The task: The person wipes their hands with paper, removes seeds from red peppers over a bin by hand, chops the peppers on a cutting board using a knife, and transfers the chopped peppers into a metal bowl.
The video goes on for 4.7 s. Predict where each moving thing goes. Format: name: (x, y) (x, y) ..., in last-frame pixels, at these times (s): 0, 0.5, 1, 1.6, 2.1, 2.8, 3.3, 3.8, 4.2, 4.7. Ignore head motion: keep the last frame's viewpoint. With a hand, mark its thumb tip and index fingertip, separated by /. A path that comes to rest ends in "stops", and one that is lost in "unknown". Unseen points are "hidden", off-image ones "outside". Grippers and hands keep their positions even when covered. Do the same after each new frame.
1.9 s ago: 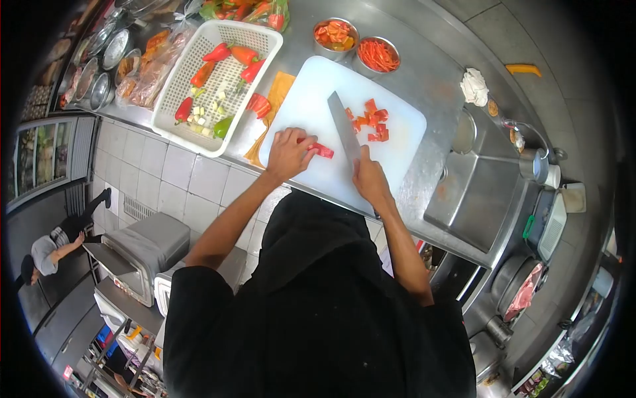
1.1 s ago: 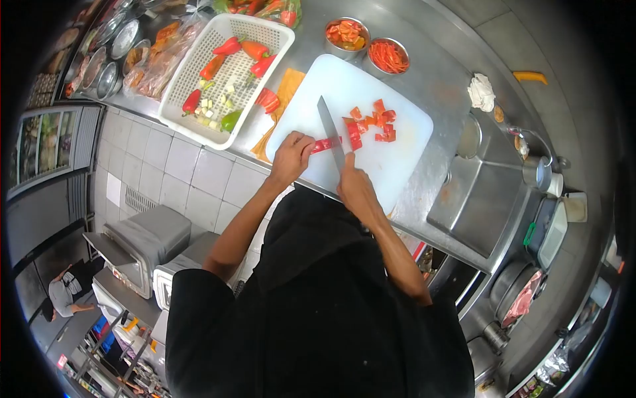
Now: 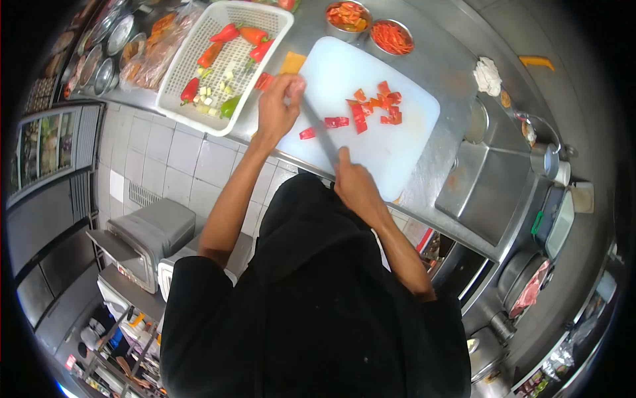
steel cleaver: (323, 135) (349, 153) (342, 124) (329, 122) (319, 120) (386, 135) (361, 146) (370, 136) (360, 137) (339, 125)
red pepper strip: (357, 115) (342, 92) (319, 104) (311, 108) (304, 109) hidden hidden hidden hidden hidden
large red pepper piece: (264, 82) (264, 82) (264, 82) (264, 82) (264, 82) (264, 82) (266, 80) (303, 104) (331, 123) (333, 129)
left hand: (304, 86)/(302, 80) (339, 94)/(339, 87) (313, 103)/(315, 100) (306, 104)/(308, 101) (294, 105)/(295, 103) (342, 104)/(325, 78) (269, 99)/(276, 76) (306, 109)/(302, 100) (325, 110)/(316, 97) (321, 117)/(323, 113)
right hand: (338, 171)/(341, 157) (361, 180)/(366, 172) (355, 162)/(361, 150) (346, 158)/(350, 144) (337, 159)/(340, 145) (387, 160)/(394, 155) (373, 175)/(379, 168) (369, 156)/(379, 145) (367, 160)/(373, 154) (357, 157)/(361, 148)

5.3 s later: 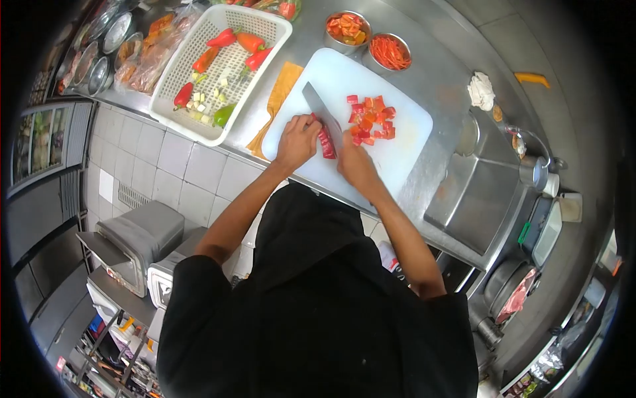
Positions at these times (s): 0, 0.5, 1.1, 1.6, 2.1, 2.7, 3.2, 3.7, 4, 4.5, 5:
steel cleaver: (326, 118) (344, 128) (330, 127) (317, 139) (309, 148) (304, 175) (355, 147) (334, 148) (330, 138) (316, 134) (311, 146)
large red pepper piece: (326, 142) (322, 135) (310, 143) (303, 136) (296, 137) (318, 133) (320, 119) (317, 129) (319, 129) (307, 132) (300, 132)
left hand: (316, 131)/(319, 125) (313, 137)/(315, 134) (310, 148)/(309, 139) (301, 142)/(302, 137) (289, 138)/(291, 137) (344, 120)/(353, 122) (318, 119)/(319, 112) (313, 131)/(314, 127) (314, 129)/(315, 128) (300, 129)/(301, 128) (293, 134)/(293, 134)
right hand: (341, 151)/(347, 136) (350, 159)/(358, 148) (345, 159)/(350, 146) (334, 169)/(338, 159) (328, 187)/(330, 170) (314, 191)/(319, 182) (360, 170)/(368, 165) (344, 183)/(350, 177) (340, 173)/(344, 165) (334, 167)/(337, 159) (330, 185)/(331, 172)

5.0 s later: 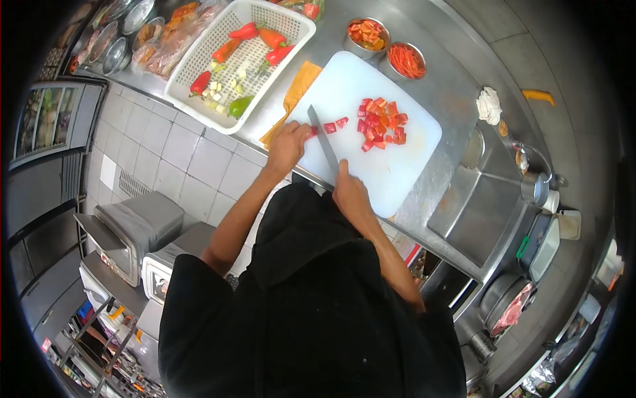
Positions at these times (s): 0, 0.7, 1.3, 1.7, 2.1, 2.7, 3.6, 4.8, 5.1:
steel cleaver: (325, 143) (331, 135) (397, 159) (410, 165) (408, 161) (370, 146) (397, 148) (444, 97) (421, 164)
pile of diced red pepper: (382, 122) (382, 122) (382, 122) (396, 129) (397, 121) (397, 121) (396, 130) (380, 32) (373, 28)
left hand: (308, 130)/(308, 131) (298, 139)/(298, 139) (315, 122)/(311, 110) (397, 111)/(401, 99) (355, 116)/(359, 108) (324, 105)/(322, 95) (411, 149)/(413, 122) (386, 20)/(384, 19) (383, 44)/(387, 36)
right hand: (341, 184)/(344, 170) (345, 180)/(350, 171) (392, 180)/(398, 178) (404, 174)/(406, 177) (404, 182)/(411, 182) (370, 176)/(378, 172) (389, 159)/(394, 163) (438, 115)/(434, 120) (416, 176)/(412, 182)

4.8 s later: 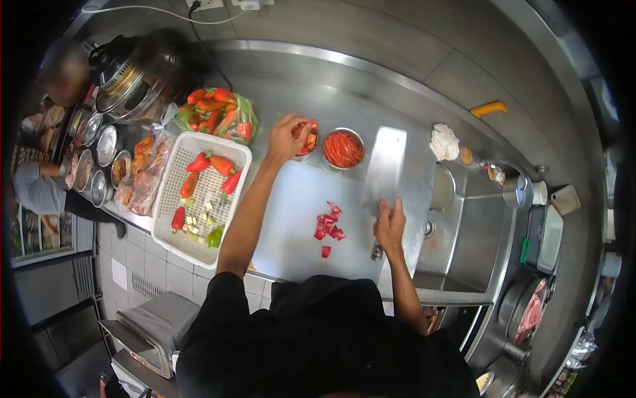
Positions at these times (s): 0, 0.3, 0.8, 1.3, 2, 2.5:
steel cleaver: (385, 176) (384, 242) (363, 242) (335, 244) (339, 219) (335, 228)
pile of diced red pepper: (306, 137) (299, 135) (292, 140) (292, 140) (303, 134) (309, 138)
left hand: (307, 121)/(307, 119) (312, 148)/(315, 136) (340, 243)/(339, 226) (327, 228)/(320, 213) (325, 137)/(309, 111) (306, 165)/(321, 115)
right hand: (382, 199)/(382, 203) (381, 255)/(381, 259) (360, 259)/(367, 245) (323, 264)/(333, 248) (340, 234)/(347, 231) (345, 219)/(360, 206)

